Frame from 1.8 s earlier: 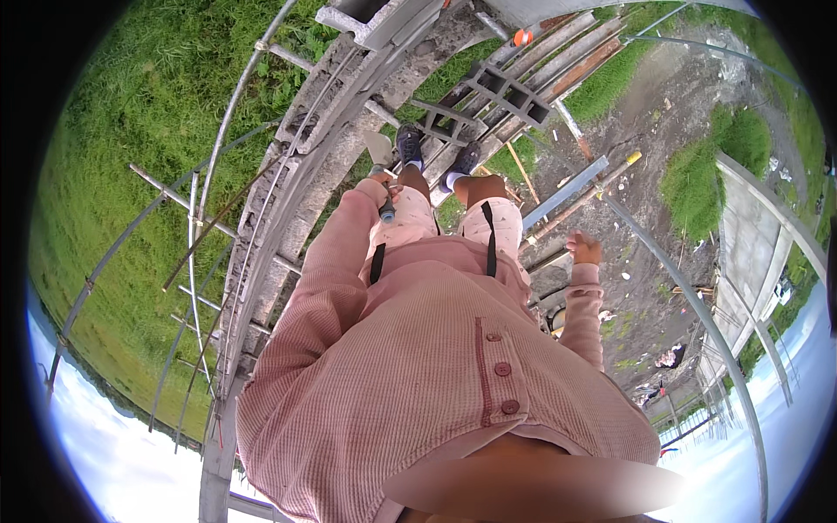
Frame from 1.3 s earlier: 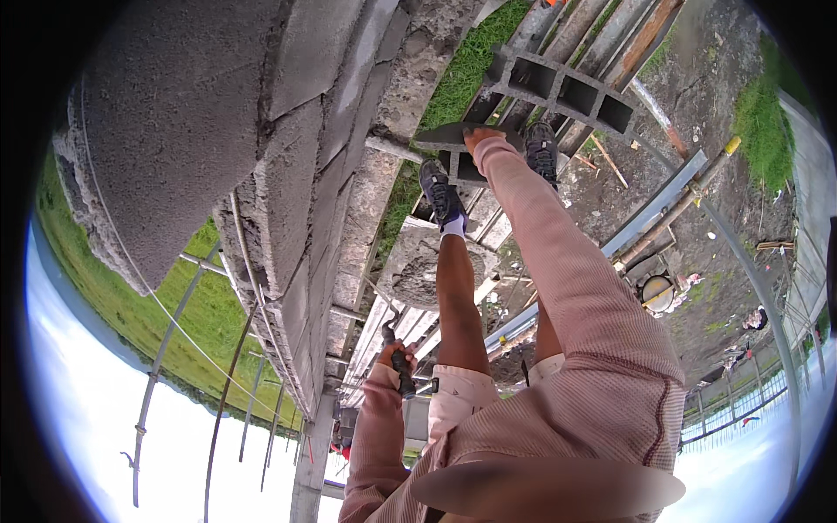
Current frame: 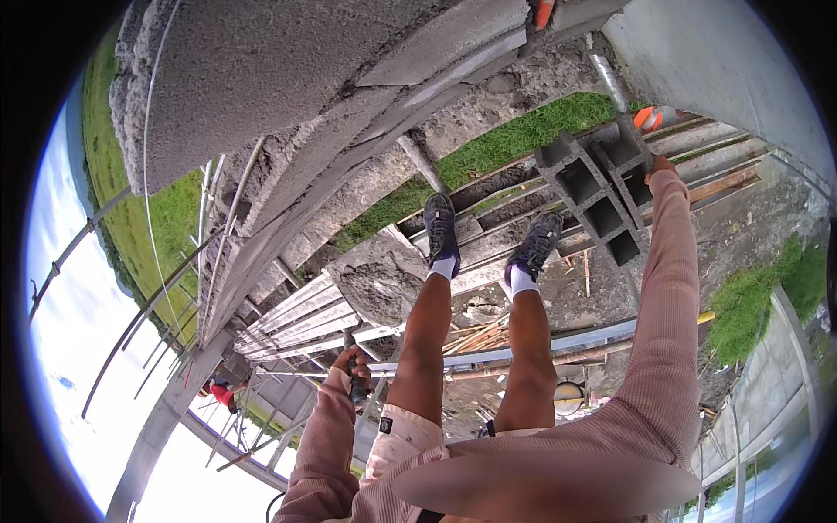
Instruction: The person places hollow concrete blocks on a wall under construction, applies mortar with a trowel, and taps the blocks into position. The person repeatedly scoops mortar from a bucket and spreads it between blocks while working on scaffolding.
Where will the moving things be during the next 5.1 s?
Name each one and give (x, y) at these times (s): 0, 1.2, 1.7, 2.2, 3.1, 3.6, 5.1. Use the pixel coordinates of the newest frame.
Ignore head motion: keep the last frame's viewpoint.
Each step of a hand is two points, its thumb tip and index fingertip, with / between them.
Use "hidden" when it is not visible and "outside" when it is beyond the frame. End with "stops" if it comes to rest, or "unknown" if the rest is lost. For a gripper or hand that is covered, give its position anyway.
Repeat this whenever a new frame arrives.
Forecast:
steel trowel with gray handle: (351, 348) (404, 240) (375, 266) (388, 260) (335, 363) outside hidden
left hand: (352, 347)/(353, 355) (493, 279)/(505, 262) (567, 243)/(547, 228) (540, 239)/(518, 215) (475, 313)/(488, 298) (350, 250)/(375, 245) unknown
right hand: (650, 179)/(656, 165) (425, 245)/(419, 221) (396, 261)/(385, 255) (405, 259)/(402, 255) (382, 407)/(365, 355) outside unknown

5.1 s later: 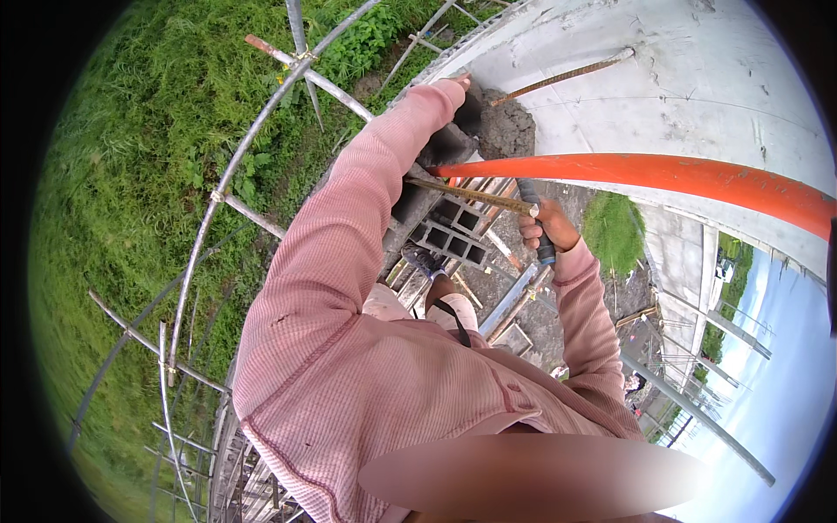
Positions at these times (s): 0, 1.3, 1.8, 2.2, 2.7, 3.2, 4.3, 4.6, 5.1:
steel trowel with gray handle: (519, 167) (520, 154) (526, 145) (526, 155) (516, 179) (520, 148) (310, 365) (332, 359) (340, 357)
left hand: (470, 84)/(467, 71) (469, 76)/(459, 70) (467, 76)/(454, 73) (466, 77)/(450, 76) (458, 74)/(437, 76) (326, 115)/(329, 126) (404, 275)/(406, 269) (391, 280)/(396, 274) (386, 292)/(389, 282)
right hand: (523, 209)/(524, 206) (524, 204)/(532, 185) (522, 188)/(535, 168) (527, 215)/(535, 194) (511, 226)/(520, 204) (524, 198)/(528, 176) (315, 352)/(309, 352) (335, 343)/(329, 346) (347, 347)/(344, 347)

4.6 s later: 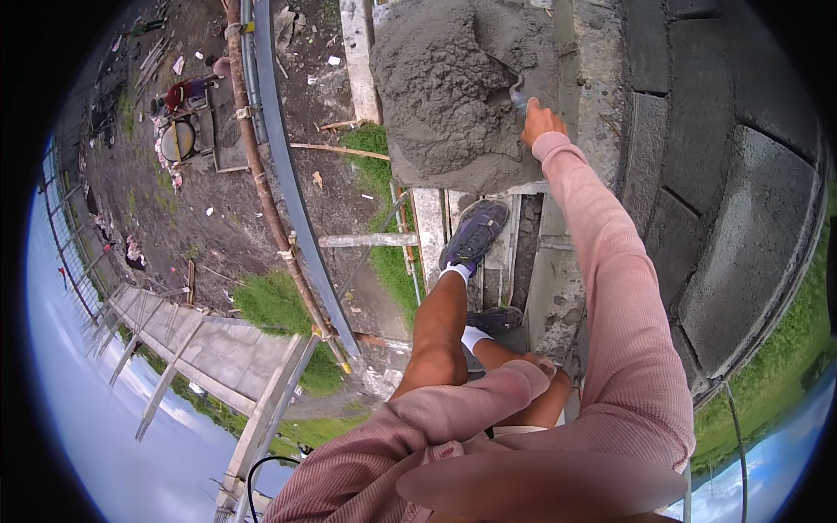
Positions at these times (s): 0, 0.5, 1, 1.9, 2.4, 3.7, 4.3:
steel trowel with gray handle: (513, 81) (500, 94) (563, 279) outside outside outside outside
left hand: (550, 373)/(546, 376) (552, 368)/(550, 370) (505, 363)/(501, 367) (596, 477)/(589, 460) (649, 489)/(645, 483) (573, 487)/(575, 474) (576, 486)/(580, 472)
right hand: (532, 127)/(538, 112) (503, 129)/(505, 122) (540, 344)/(545, 323) outside outside outside outside

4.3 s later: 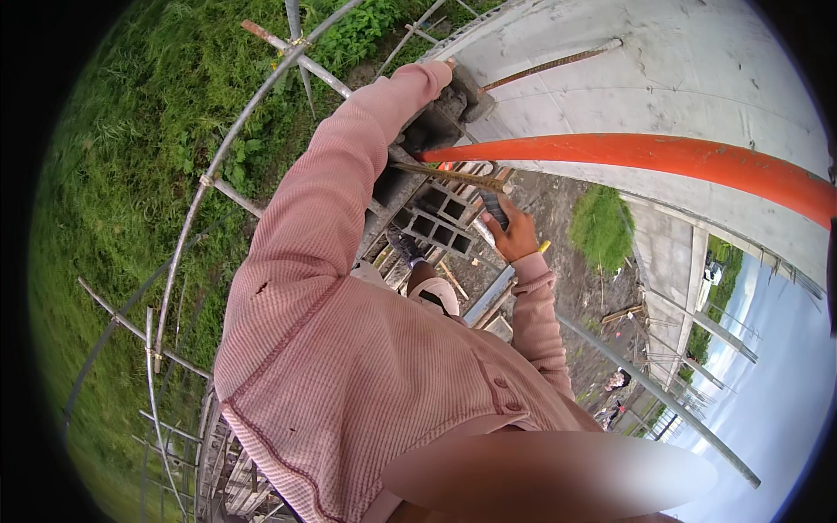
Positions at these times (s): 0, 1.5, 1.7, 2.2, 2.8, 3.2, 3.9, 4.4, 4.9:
steel trowel with gray handle: (492, 180) (478, 251) (443, 261) (346, 303) (345, 335) (371, 347) (508, 148) (512, 124) (517, 119)
left hand: (460, 67)/(447, 65) (358, 100)/(349, 113) (333, 237)/(345, 212) (387, 278)/(387, 270) (405, 258)/(409, 254) (409, 318)/(415, 311) (360, 320)/(363, 312) (357, 333)/(359, 326) (355, 333)/(355, 324)
right hand: (486, 215)/(496, 192) (487, 300)/(488, 291) (471, 296)/(466, 278) (354, 296)/(357, 285) (344, 334)/(353, 328) (390, 340)/(405, 328) (514, 175)/(512, 178) (497, 178)/(512, 152) (506, 169)/(516, 144)

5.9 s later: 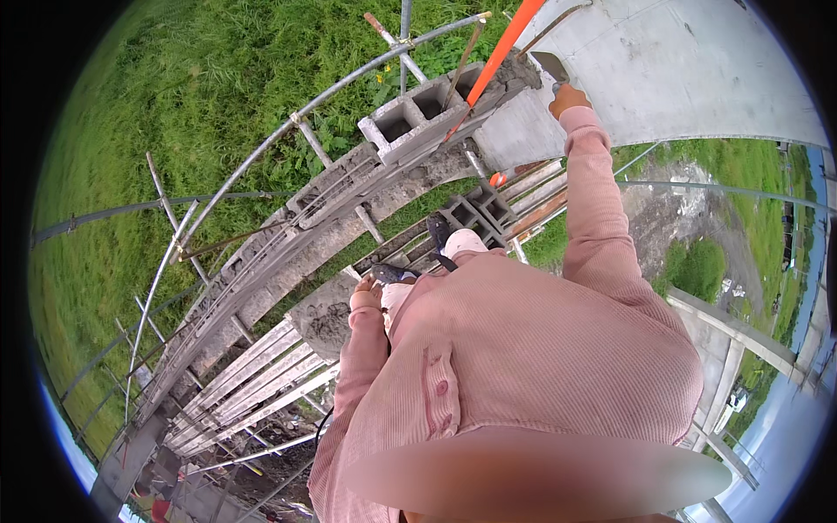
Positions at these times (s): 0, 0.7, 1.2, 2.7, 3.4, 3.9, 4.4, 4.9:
steel trowel with gray handle: (555, 75) (557, 113) (537, 103) (540, 107) (540, 94) (540, 86) (541, 87) (519, 98)
right hand: (552, 101)/(557, 94) (548, 146)/(553, 141) (531, 131)/(534, 128) (533, 151)/(546, 131) (534, 133)/(543, 117) (532, 118)/(540, 111) (545, 120)/(549, 118) (524, 135)/(529, 120)

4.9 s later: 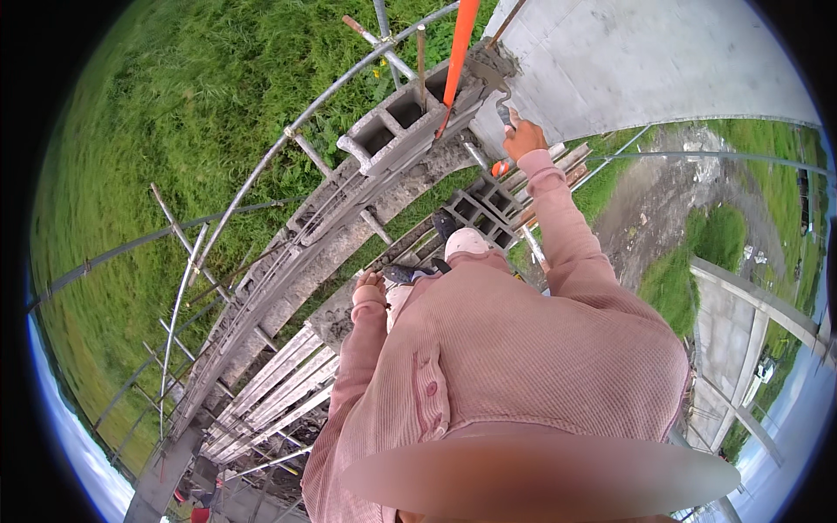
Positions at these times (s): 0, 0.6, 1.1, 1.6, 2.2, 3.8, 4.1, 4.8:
steel trowel with gray handle: (500, 90) (502, 80) (506, 55) (535, 93) (537, 90) (394, 252) (523, 173) (526, 87)
left hand: (372, 274)/(368, 268) (373, 283)/(370, 277) (378, 283)/(377, 278) (373, 283)/(372, 278) (387, 286)/(386, 284) (379, 300)/(392, 302) (372, 328)/(360, 322) (366, 285)/(371, 279)
right hand: (509, 129)/(514, 111) (506, 107)/(515, 85) (508, 83)/(513, 71) (528, 131)/(537, 117) (523, 134)/(542, 125) (414, 255)/(434, 249) (537, 191)/(542, 205) (512, 128)/(532, 111)

